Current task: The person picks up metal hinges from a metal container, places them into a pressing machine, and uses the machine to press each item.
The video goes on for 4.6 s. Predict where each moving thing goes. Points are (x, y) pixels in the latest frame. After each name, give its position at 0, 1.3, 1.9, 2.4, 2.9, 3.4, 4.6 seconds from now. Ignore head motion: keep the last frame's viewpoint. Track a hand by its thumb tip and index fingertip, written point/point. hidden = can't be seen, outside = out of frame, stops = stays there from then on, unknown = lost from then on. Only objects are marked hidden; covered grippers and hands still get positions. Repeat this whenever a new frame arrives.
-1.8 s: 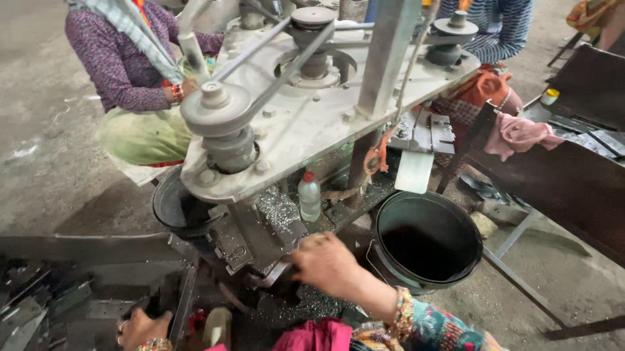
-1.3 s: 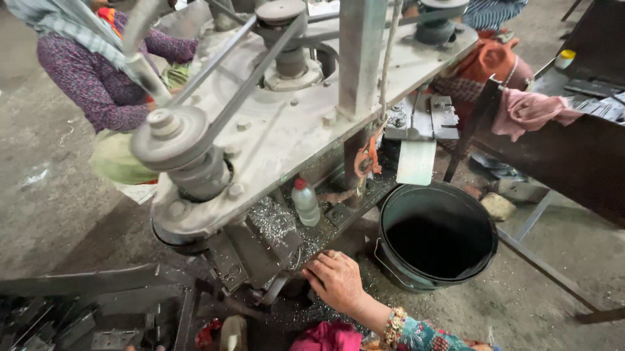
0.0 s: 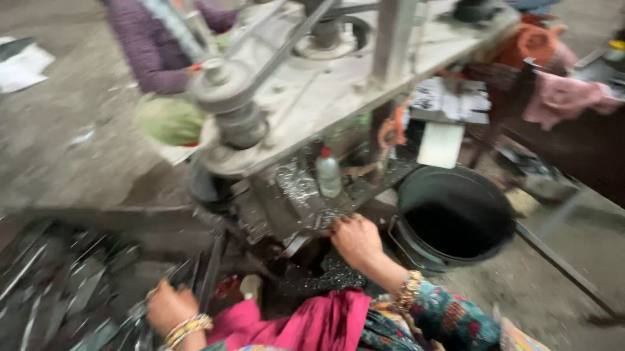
bent metal press lever: (318, 232) (328, 256) (325, 252) (326, 258) (325, 255) (333, 255) (311, 237)
dark steel hinge: (181, 275) (259, 211) (257, 205) (256, 209) (254, 200) (250, 188) (261, 214)
left hand: (183, 285)/(168, 283) (280, 232)/(270, 219) (278, 225)/(267, 214) (278, 225)/(269, 215) (272, 211)/(267, 201) (267, 199)/(262, 189) (280, 230)/(273, 220)
right hand: (332, 237)/(338, 232) (345, 269)/(348, 250) (345, 265)/(347, 253) (347, 267)/(348, 252) (346, 259)/(346, 251) (347, 265)/(351, 252) (325, 232)/(331, 236)

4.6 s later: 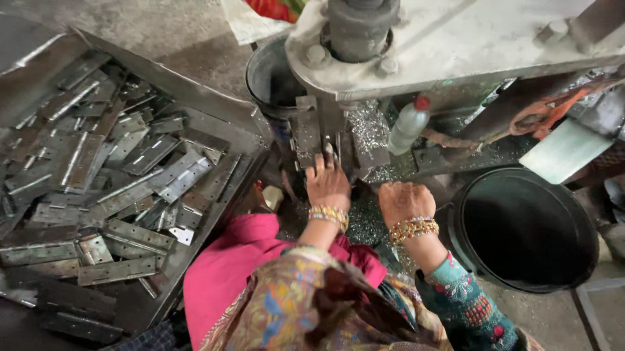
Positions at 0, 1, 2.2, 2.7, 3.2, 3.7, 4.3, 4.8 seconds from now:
bent metal press lever: (371, 191) (377, 213) (370, 203) (373, 205) (370, 193) stops
dark steel hinge: (332, 148) (331, 139) (322, 122) (327, 118) (327, 118) (327, 118) (327, 118) hidden
shiny steel hinge: (184, 179) (184, 179) (184, 179) (184, 179) (191, 167) (193, 155) (323, 150) (329, 147)
left hand: (339, 171)/(334, 157) (339, 162)/(332, 150) (333, 142)/(328, 135) (298, 164)/(295, 147) (198, 168)/(190, 160) (193, 173)/(194, 173) (323, 163)/(317, 145) (335, 168)/(334, 155)
right hand: (390, 193)/(393, 199) (395, 233)/(397, 217) (392, 225)/(395, 216) (390, 220)/(396, 212) (388, 183)/(395, 182) (388, 187)/(395, 185) (387, 191)/(396, 191) (394, 207)/(398, 201)

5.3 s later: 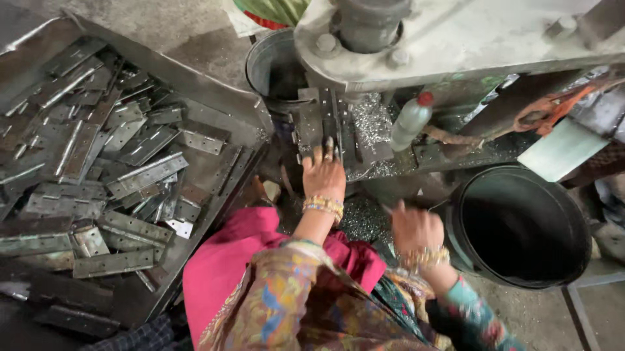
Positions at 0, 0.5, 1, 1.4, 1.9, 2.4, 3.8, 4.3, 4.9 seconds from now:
bent metal press lever: (376, 203) (389, 212) (377, 215) (377, 215) (377, 197) (376, 192) (378, 204) (381, 208) (380, 196)
shiny steel hinge: (331, 142) (348, 139) (330, 133) (329, 110) (352, 164) (339, 142) (334, 136) stops
left hand: (336, 163)/(333, 153) (355, 153)/(351, 143) (338, 149)/(333, 141) (333, 128)/(330, 115) (344, 183)/(342, 168) (345, 155)/(340, 144) (341, 152)/(335, 145) (346, 158)/(340, 143) (344, 162)/(339, 147)
right hand: (399, 216)/(400, 204) (407, 232)/(413, 223) (393, 233)/(398, 218) (396, 235)/(399, 217) (396, 207)/(397, 198) (400, 205)/(400, 196) (401, 222)/(399, 208) (405, 221)/(406, 207) (402, 211)/(403, 197)

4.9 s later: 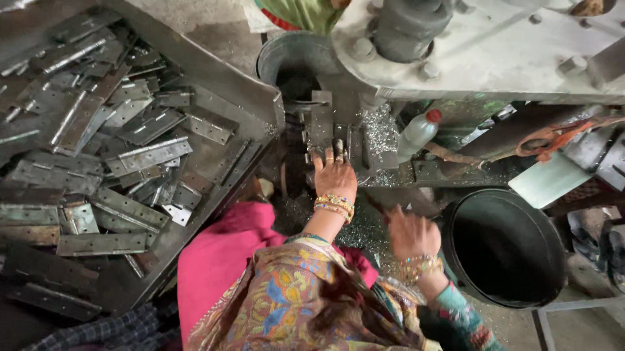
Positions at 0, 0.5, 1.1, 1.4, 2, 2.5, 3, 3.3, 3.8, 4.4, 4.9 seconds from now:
bent metal press lever: (376, 205) (374, 211) (378, 209) (377, 213) (372, 203) (371, 207) (370, 203) (369, 211) (370, 219) (378, 201) (385, 201)
shiny steel hinge: (342, 142) (341, 141) (342, 141) (342, 141) (340, 135) (339, 134) (339, 129) (340, 122) (342, 115) (346, 98) hidden
left hand: (347, 166)/(342, 152) (348, 167)/(342, 155) (347, 172)/(342, 161) (346, 168)/(341, 161) (346, 160)/(338, 151) (345, 160)/(338, 153) (346, 155)/(340, 154) (345, 149)/(340, 147) (345, 139)/(339, 128) (306, 159)/(305, 142) (175, 156)/(142, 131)
right hand: (396, 222)/(399, 209) (389, 230)/(396, 216) (388, 229)/(395, 221) (390, 229)/(395, 217) (391, 219)/(394, 212) (392, 224)/(392, 213) (391, 221)/(391, 213) (387, 237)/(389, 221) (384, 244)/(387, 228) (400, 197)/(404, 198) (409, 200)/(412, 204)

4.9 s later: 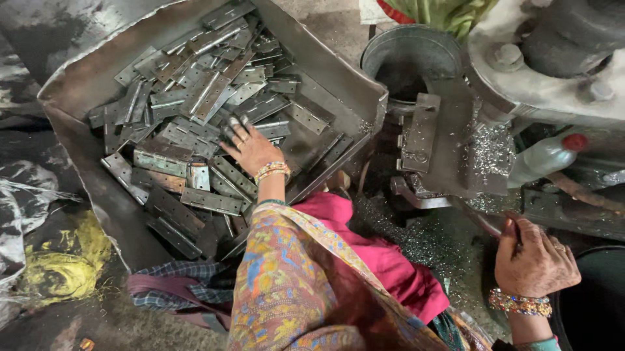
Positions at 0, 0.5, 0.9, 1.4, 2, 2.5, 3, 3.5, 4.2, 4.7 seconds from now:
bent metal press lever: (480, 219) (476, 216) (479, 215) (477, 214) (460, 240) (466, 224) (463, 212) (463, 225) (460, 217) (456, 216)
grey steel hinge: (252, 134) (263, 140) (285, 132) (461, 172) (448, 155) (447, 133) (449, 134) (452, 140) (453, 130) (452, 114)
silver steel hinge: (274, 130) (281, 120) (292, 135) (281, 147) stops
left hand: (267, 144)/(244, 118) (290, 143)/(279, 136) (293, 139)/(278, 126) (442, 199)/(452, 181) (434, 179)/(432, 156) (438, 160)/(430, 143) (435, 164)/(426, 151) (433, 172)/(426, 160) (436, 156)/(431, 140) (434, 139)/(428, 131)
right hand: (513, 224)/(516, 228) (509, 220)/(512, 225) (513, 219)/(515, 220) (501, 220)/(508, 219) (475, 267)/(488, 262) (484, 246)/(496, 232) (488, 236)/(495, 225) (474, 247)/(488, 246) (477, 246)/(486, 242) (482, 242)/(486, 235)

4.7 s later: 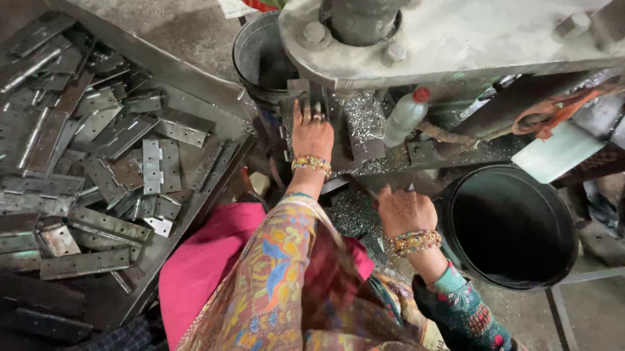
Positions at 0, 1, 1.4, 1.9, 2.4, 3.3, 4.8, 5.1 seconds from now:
bent metal press lever: (363, 189) (362, 193) (364, 190) (367, 212) (365, 206) (363, 190) (373, 197) (373, 191)
grey steel hinge: (316, 99) (355, 135) (316, 146) (319, 140) (316, 125) (321, 110) (327, 106) (327, 106)
silver steel hinge: (160, 166) (160, 166) (160, 166) (160, 166) (160, 166) (160, 166) (150, 157) (141, 167)
left hand: (325, 123)/(319, 116) (346, 154)/(352, 141) (328, 170)/(323, 155) (326, 165)/(322, 146) (330, 151)/(322, 143) (329, 136)/(325, 122) (176, 161)/(164, 150) (184, 161)/(175, 158)
right hand: (388, 207)/(391, 200) (385, 203)/(388, 200) (387, 201)/(389, 201) (386, 232)/(389, 215) (386, 223)/(388, 209) (388, 208)/(388, 198) (390, 193)/(399, 197) (397, 192)/(405, 198)

